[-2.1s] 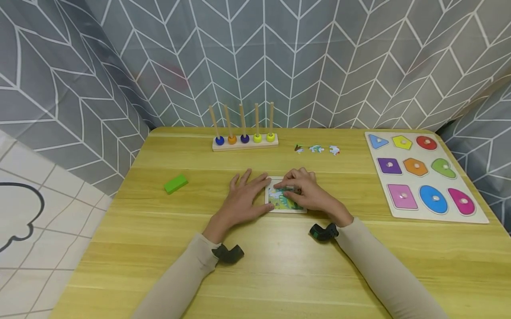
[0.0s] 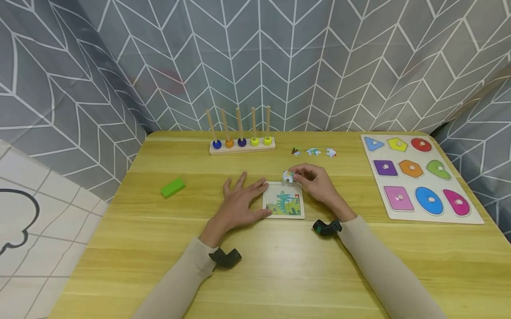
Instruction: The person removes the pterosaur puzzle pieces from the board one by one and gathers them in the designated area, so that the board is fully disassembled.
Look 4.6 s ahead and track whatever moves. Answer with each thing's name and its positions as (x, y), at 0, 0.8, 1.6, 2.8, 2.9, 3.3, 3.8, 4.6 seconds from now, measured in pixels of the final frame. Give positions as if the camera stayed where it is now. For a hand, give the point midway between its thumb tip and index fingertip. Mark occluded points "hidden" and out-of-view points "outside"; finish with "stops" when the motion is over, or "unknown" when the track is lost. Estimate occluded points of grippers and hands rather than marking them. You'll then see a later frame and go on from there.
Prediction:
white and light blue puzzle piece: (288, 177) (295, 172) (296, 165) stops
right hand: (289, 174) (297, 171) (297, 166) (299, 165) (298, 166) (297, 164) (298, 163) (285, 192)

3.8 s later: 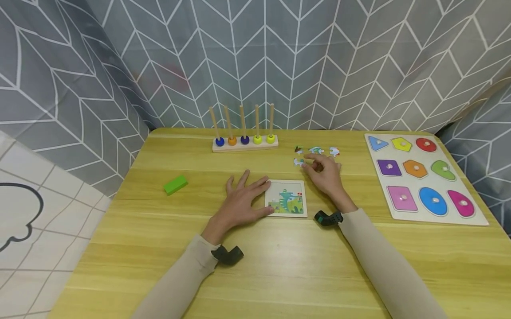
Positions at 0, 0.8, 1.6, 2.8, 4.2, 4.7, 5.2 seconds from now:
teal pterosaur body puzzle piece: (285, 197) (285, 197) (285, 197) (285, 195) (289, 191) (304, 178) (315, 172)
right hand: (301, 161) (288, 191) (285, 193) (285, 192) (291, 185) (306, 172) (318, 166)

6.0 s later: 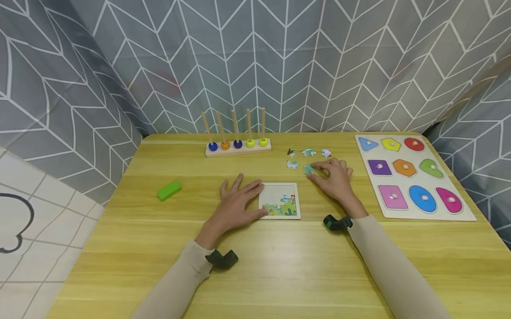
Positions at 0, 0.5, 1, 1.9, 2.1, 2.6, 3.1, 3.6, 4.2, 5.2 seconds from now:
blue puzzle piece with red spot: (289, 198) (289, 198) (289, 198) (289, 198) (289, 198) (289, 198) (288, 198) (288, 198) (291, 194) (322, 175)
right hand: (308, 170) (308, 166) (309, 165) (293, 189) (289, 196) (286, 201) (286, 202) (285, 201) (290, 194) (321, 174)

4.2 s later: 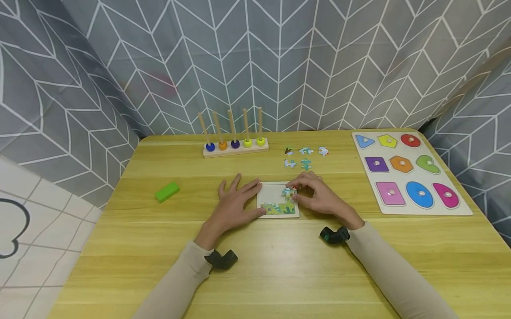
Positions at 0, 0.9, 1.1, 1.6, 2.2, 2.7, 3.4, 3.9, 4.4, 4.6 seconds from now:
blue puzzle piece with red spot: (289, 192) (319, 173) (322, 170) (322, 170) (322, 167) stops
right hand: (288, 193) (318, 172) (322, 169) (326, 170) (326, 167) (326, 164) (327, 161) (306, 169) (274, 198) (269, 204)

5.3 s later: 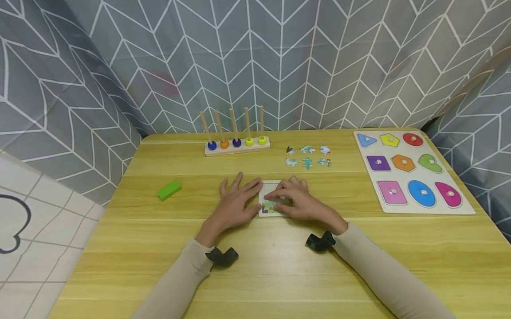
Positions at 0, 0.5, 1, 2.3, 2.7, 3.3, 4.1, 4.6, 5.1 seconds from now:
green puzzle piece with dark corner: (268, 207) (268, 207) (268, 207) (268, 207) (283, 184) (293, 179) stops
right hand: (267, 204) (267, 205) (267, 205) (268, 201) (284, 179) (295, 172) stops

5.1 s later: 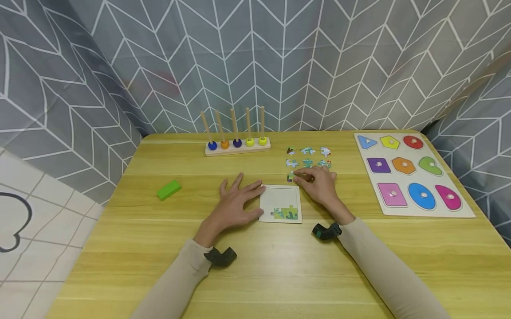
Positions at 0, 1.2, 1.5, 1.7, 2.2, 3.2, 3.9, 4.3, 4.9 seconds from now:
right hand: (292, 176) (288, 185) (283, 198) (281, 203) (280, 211) stops

